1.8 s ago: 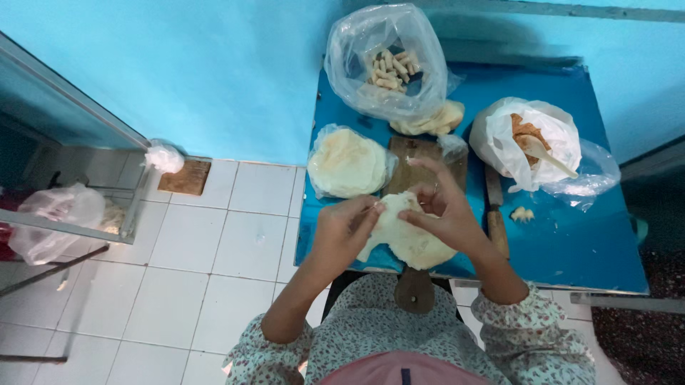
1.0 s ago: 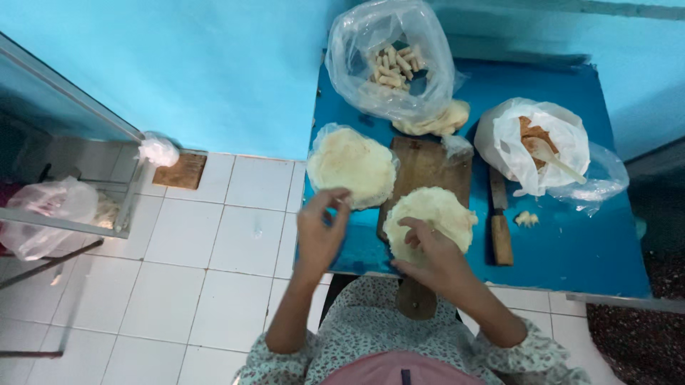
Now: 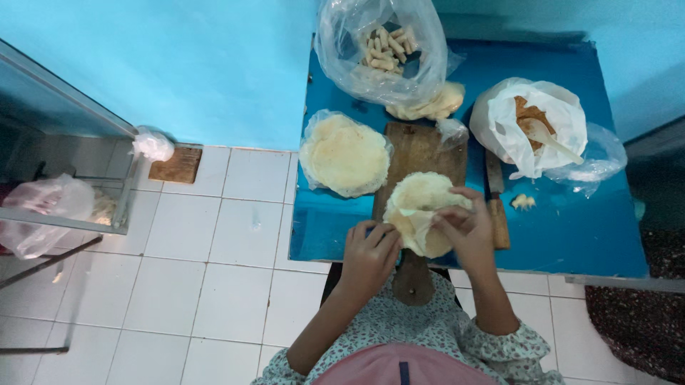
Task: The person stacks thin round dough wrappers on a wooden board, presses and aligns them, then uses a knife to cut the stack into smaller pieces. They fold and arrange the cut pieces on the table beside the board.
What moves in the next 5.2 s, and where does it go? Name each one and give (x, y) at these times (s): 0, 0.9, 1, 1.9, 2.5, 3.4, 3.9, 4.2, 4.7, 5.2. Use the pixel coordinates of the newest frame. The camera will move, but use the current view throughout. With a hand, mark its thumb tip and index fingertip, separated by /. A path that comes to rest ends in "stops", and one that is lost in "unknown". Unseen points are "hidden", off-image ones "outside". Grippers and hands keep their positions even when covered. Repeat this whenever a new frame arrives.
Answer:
thin round dough wrapper: (427, 207) (432, 210) (434, 210) (434, 212) (492, 217) (369, 184) (351, 155) stops
left hand: (399, 243)/(397, 235) (402, 230)/(389, 203) (401, 230)/(391, 205) (418, 231)/(414, 197) (416, 232)/(409, 195) (345, 188)/(356, 170) (330, 158)/(320, 130) (342, 185)/(333, 162) (381, 219)/(381, 206) (377, 220)/(378, 209)
right hand: (435, 219)/(452, 191) (402, 216)/(415, 167) (400, 214)/(406, 166) (432, 209)/(454, 176) (517, 207)/(547, 185) (399, 183)/(397, 147) (382, 148)/(386, 109) (397, 228)/(397, 197) (394, 235)/(399, 209) (399, 231)/(407, 206)

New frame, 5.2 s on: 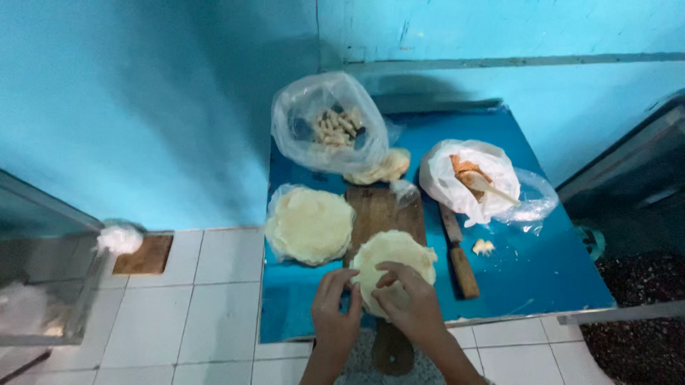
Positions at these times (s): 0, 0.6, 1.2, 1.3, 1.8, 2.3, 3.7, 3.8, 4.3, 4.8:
left hand: (355, 286)/(353, 274) (349, 285)/(347, 274) (339, 289)/(339, 277) (345, 284)/(344, 275) (368, 288)/(361, 272) (372, 291)/(365, 276) (392, 281)/(388, 270) (396, 280)/(390, 271) (391, 273)/(387, 268) (387, 271)/(387, 268)
right hand: (378, 295)/(381, 268) (386, 293)/(395, 273) (362, 307)/(367, 274) (367, 300)/(369, 268) (392, 280)/(399, 253) (394, 267)/(403, 240) (403, 276)/(415, 248) (402, 279)/(415, 250) (403, 275)/(416, 246) (409, 264)/(419, 240)

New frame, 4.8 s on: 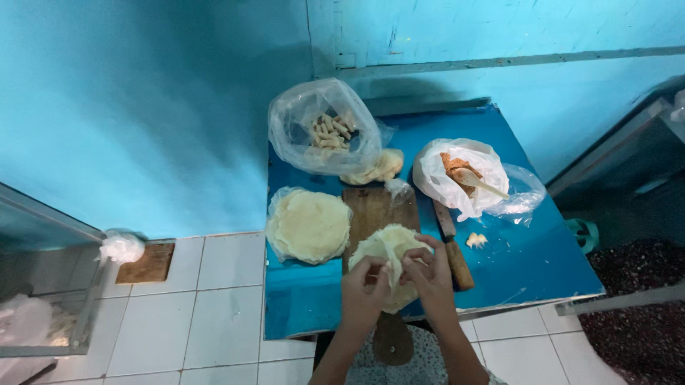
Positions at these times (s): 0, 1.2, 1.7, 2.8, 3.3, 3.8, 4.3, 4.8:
thin round dough wrapper: (394, 261) (393, 260) (396, 261) (396, 260) (407, 253) (418, 270) (419, 270) (400, 257)
left hand: (386, 268)/(386, 266) (395, 255)/(393, 246) (398, 256)/(395, 248) (391, 255)/(382, 247) (378, 250)/(372, 247) (380, 268)/(377, 253) (408, 257)/(395, 241) (394, 230)/(385, 235)
right hand: (407, 262)/(417, 238) (400, 254)/(419, 222) (405, 253)/(423, 219) (398, 255)/(420, 221) (433, 259)/(448, 243) (454, 268)/(458, 255) (441, 254)/(444, 230) (413, 242)/(422, 211)

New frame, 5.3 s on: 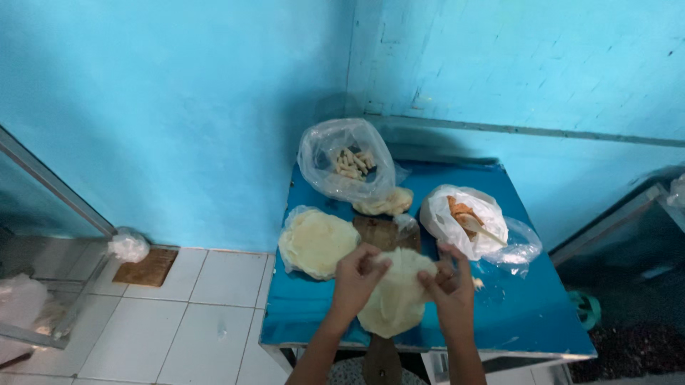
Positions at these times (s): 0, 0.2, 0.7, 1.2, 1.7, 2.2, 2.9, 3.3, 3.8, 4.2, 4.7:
thin round dough wrapper: (407, 280) (408, 279) (457, 288) (346, 212) (309, 229) (309, 229) hidden hidden hidden hidden hidden
thin round dough wrapper: hidden hidden (368, 281) (252, 301) (335, 292) (336, 266) (322, 247) stops
thin round dough wrapper: hidden hidden (385, 299) (385, 299) (385, 299) (385, 299) (385, 299) (393, 285) (411, 293) (454, 298) (386, 295)
thin round dough wrapper: hidden hidden hidden hidden hidden hidden hidden hidden (375, 302) (383, 301) (396, 298)
left hand: (388, 261)/(379, 259) (377, 261)/(371, 258) (330, 271)/(330, 269) (231, 301)/(231, 299) (311, 273)/(309, 267) (318, 250)/(306, 249) (319, 276)/(318, 271) (390, 306)/(380, 304) (359, 298)/(357, 299) (353, 302)/(350, 301) (340, 295)/(375, 290)
right hand: (421, 274)/(441, 245) (428, 275)/(447, 250) (491, 283)/(508, 269) (357, 232)/(354, 218) (343, 293)/(330, 244) (360, 238)/(362, 201) (372, 321)/(376, 283) (388, 301)/(397, 265) (431, 295)/(446, 277) (493, 295)/(508, 287) (390, 343)/(390, 313)

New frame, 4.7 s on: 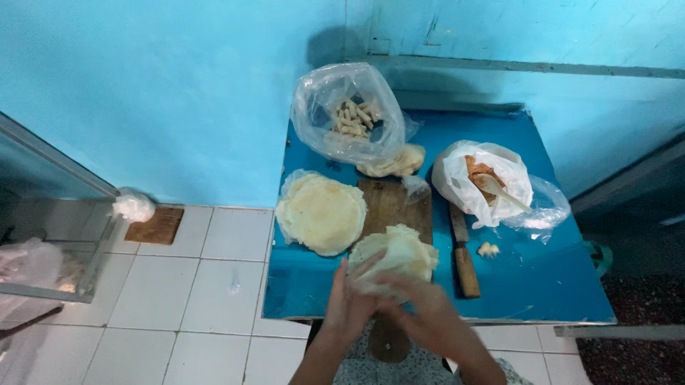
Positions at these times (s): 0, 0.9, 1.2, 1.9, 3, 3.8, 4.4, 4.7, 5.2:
thin round dough wrapper: (392, 263) (352, 266) (334, 216) (324, 211) (324, 211) (324, 211) hidden hidden hidden
thin round dough wrapper: (413, 253) (413, 253) (413, 253) (413, 253) (445, 252) (371, 263) (341, 218) (335, 215) (333, 215)
thin round dough wrapper: hidden hidden hidden hidden (395, 271) (383, 300) stops
left hand: (344, 259)/(381, 252) (356, 267)/(358, 244) (318, 206)/(313, 209) (331, 255)/(331, 248) (392, 260)/(385, 251) (327, 240)/(370, 232) (322, 215)/(328, 207) (319, 216)/(311, 188) (316, 222)/(309, 196)
right hand: (396, 305)/(396, 276) (371, 232)/(359, 200) (338, 181)/(329, 155) (381, 286)/(377, 247) (451, 243)/(484, 213) (378, 293)/(379, 250) (373, 211)/(381, 170) (361, 209)/(369, 164) (361, 213)/(365, 172)

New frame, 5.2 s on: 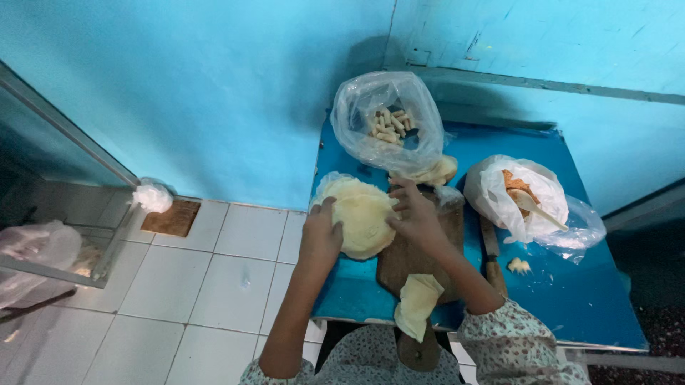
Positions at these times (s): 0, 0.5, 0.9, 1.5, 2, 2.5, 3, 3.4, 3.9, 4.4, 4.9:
thin round dough wrapper: (417, 305) (417, 305) (417, 305) (417, 305) (413, 306) (435, 291) (424, 270) (424, 272) (428, 274) (459, 284) (524, 283)
thin round dough wrapper: hidden hidden hidden hidden hidden hidden hidden hidden hidden (411, 275) (344, 256)
left hand: (339, 225)/(334, 198) (338, 210)/(341, 192) (348, 211)/(351, 197) (363, 214)/(362, 212) (363, 241)/(364, 227) (415, 287)/(415, 283) (413, 273)/(422, 276) (433, 297)/(426, 284) (426, 293)/(421, 289) (388, 267)/(396, 260) (316, 261)/(326, 233)
right hand: (384, 219)/(392, 179) (382, 196)/(380, 168) (387, 199)/(389, 166) (387, 240)/(378, 202) (412, 306)/(404, 254) (436, 294)/(451, 245) (422, 286)/(456, 253) (434, 289)/(452, 254) (432, 289)/(457, 253) (486, 287)/(512, 267) (538, 293)/(568, 284)

